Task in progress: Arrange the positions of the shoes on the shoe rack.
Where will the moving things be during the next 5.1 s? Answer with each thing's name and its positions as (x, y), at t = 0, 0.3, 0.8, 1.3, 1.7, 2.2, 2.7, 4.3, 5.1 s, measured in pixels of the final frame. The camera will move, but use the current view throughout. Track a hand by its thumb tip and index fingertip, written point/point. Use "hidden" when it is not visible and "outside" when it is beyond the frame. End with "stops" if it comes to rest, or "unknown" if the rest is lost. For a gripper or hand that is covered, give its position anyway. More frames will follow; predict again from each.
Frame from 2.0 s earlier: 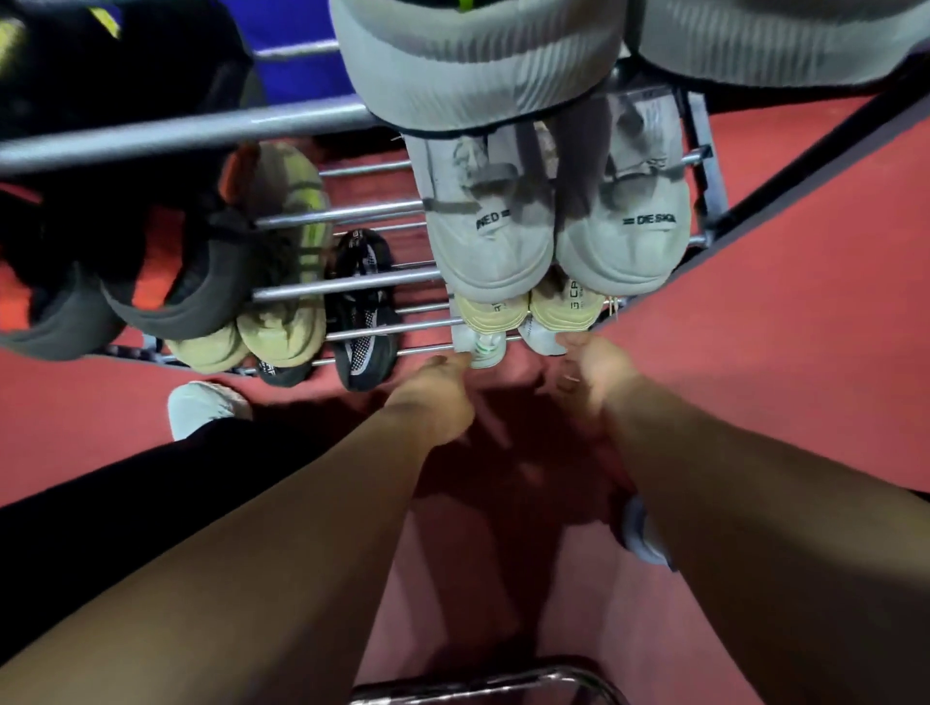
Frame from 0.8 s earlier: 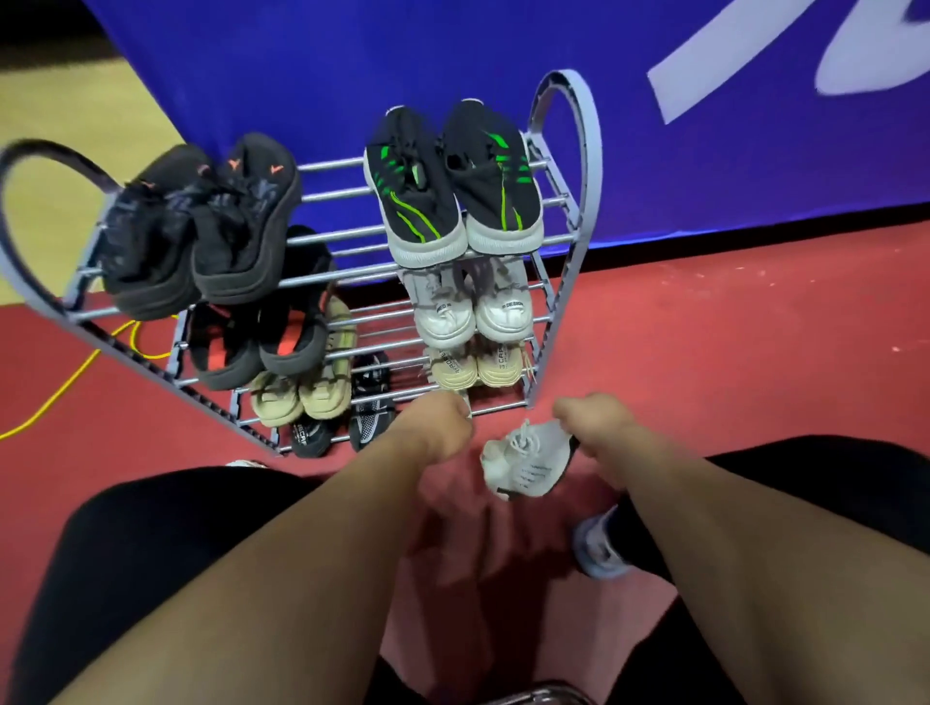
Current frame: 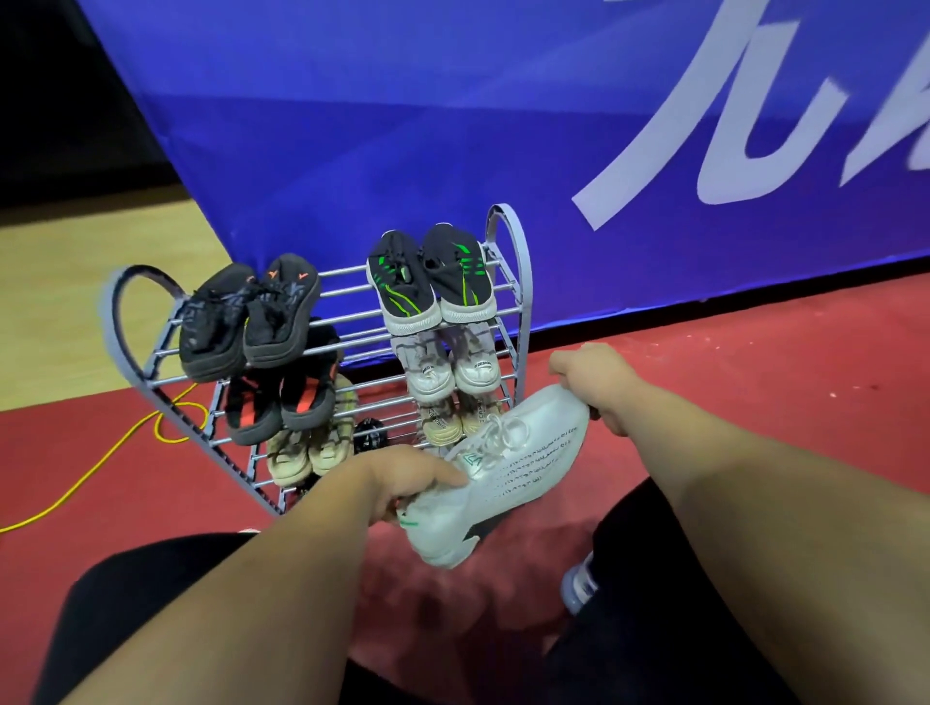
white sneaker with green heel stripe: (497, 474) (514, 474) (482, 498) (479, 488) (487, 472) (481, 462) stops
black mesh shoe with grey pattern: (371, 435) (371, 435) (371, 435) (371, 435) (371, 435) (371, 435) (371, 435) (371, 435) (361, 462)
left hand: (473, 492)/(458, 502) (489, 496)/(495, 500) (484, 512)/(493, 519) (468, 466)/(480, 493) (439, 475)/(443, 482) (444, 475)/(444, 471) (448, 471)/(453, 456) (389, 488)/(390, 484) (356, 502)/(363, 491)
right hand: (555, 374)/(568, 369) (571, 366)/(575, 381) (504, 481)/(506, 491) (482, 493)/(478, 504) (489, 482)/(489, 487) (486, 480)/(483, 472) (492, 479)/(489, 467) (471, 486)/(464, 480) (400, 455)/(395, 480)

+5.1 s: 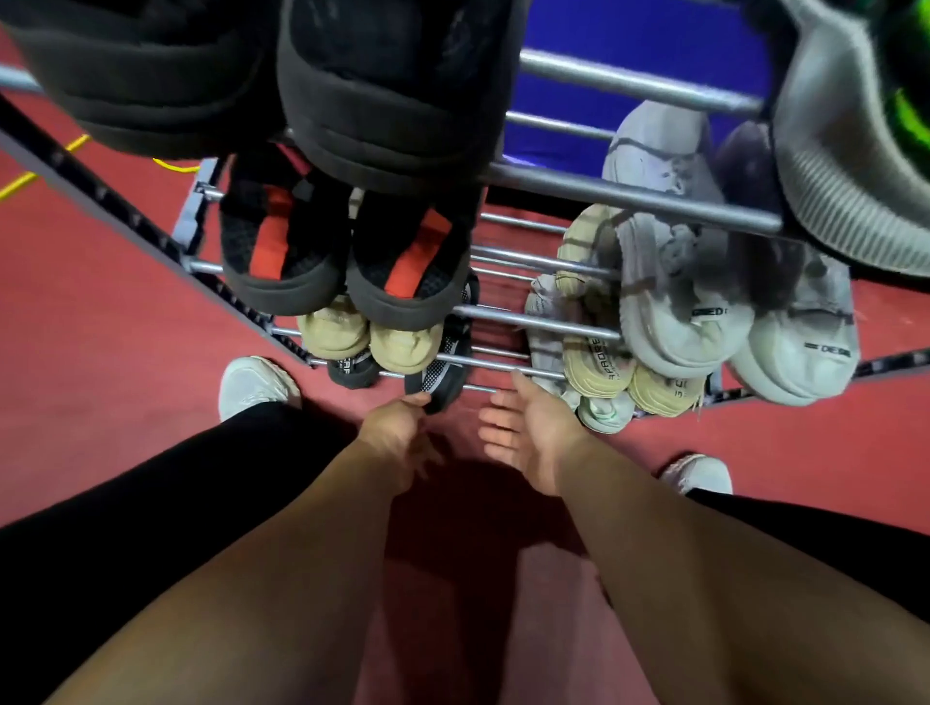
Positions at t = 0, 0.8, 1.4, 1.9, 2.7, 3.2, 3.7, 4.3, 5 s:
black mesh shoe with grey pattern: (445, 356) (436, 386) (479, 506) (440, 519) (374, 496) (336, 473) (292, 461) (275, 462) (308, 422)
black mesh shoe with grey pattern: (352, 371) (352, 371) (352, 371) (352, 371) (352, 371) (352, 371) (352, 371) (375, 371) (408, 379)
left hand: (420, 412)/(433, 398) (431, 423)/(434, 427) (392, 488)/(401, 554) (319, 409)/(342, 429) (369, 508)/(361, 536) (310, 486)/(313, 489) (233, 482)/(253, 491) (223, 497)/(251, 487) (280, 470)/(302, 430)
right hand: (511, 377)/(485, 401) (525, 452)/(513, 454) (599, 454)/(594, 471) (485, 611)/(480, 625) (380, 519)/(360, 548) (377, 463)/(383, 474) (363, 396)/(367, 393) (370, 368)/(378, 365) (399, 385)/(423, 363)

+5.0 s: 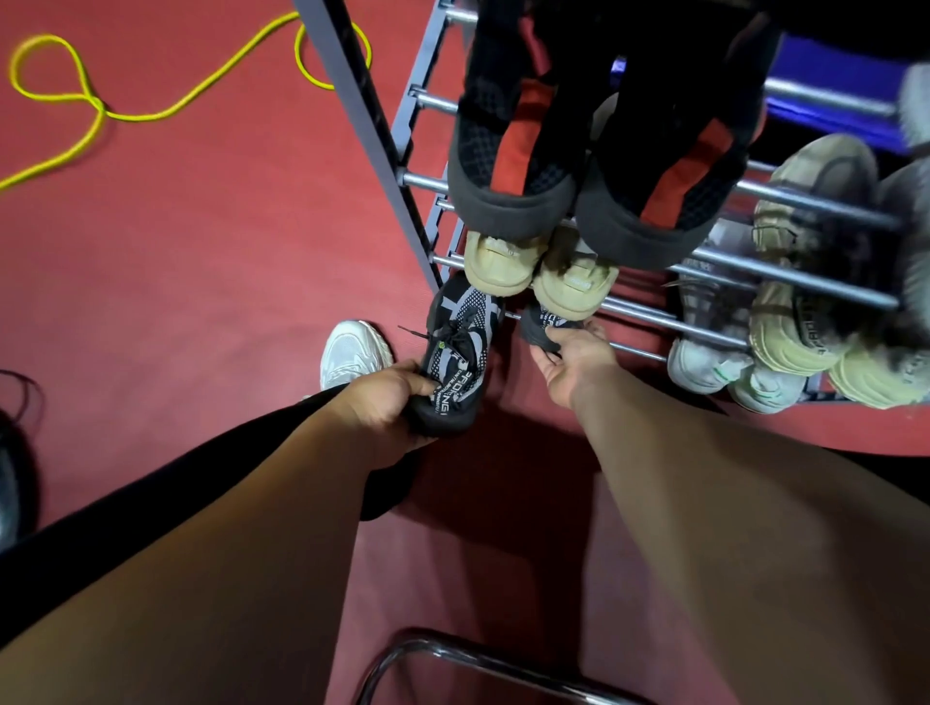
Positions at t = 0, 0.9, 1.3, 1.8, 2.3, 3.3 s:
black mesh shoe with grey pattern: (455, 356) (470, 346) (488, 314) (487, 315) (497, 311) (498, 310)
left hand: (434, 399)/(455, 363) (456, 374)/(468, 349) (478, 315)/(481, 307) (471, 338)/(484, 333) (484, 332)/(500, 319) (494, 339)/(482, 311)
right hand: (541, 331)/(565, 311) (550, 337)/(563, 324) (564, 383)/(568, 357) (549, 343)/(564, 321) (556, 352)/(569, 320) (564, 361)/(572, 330)

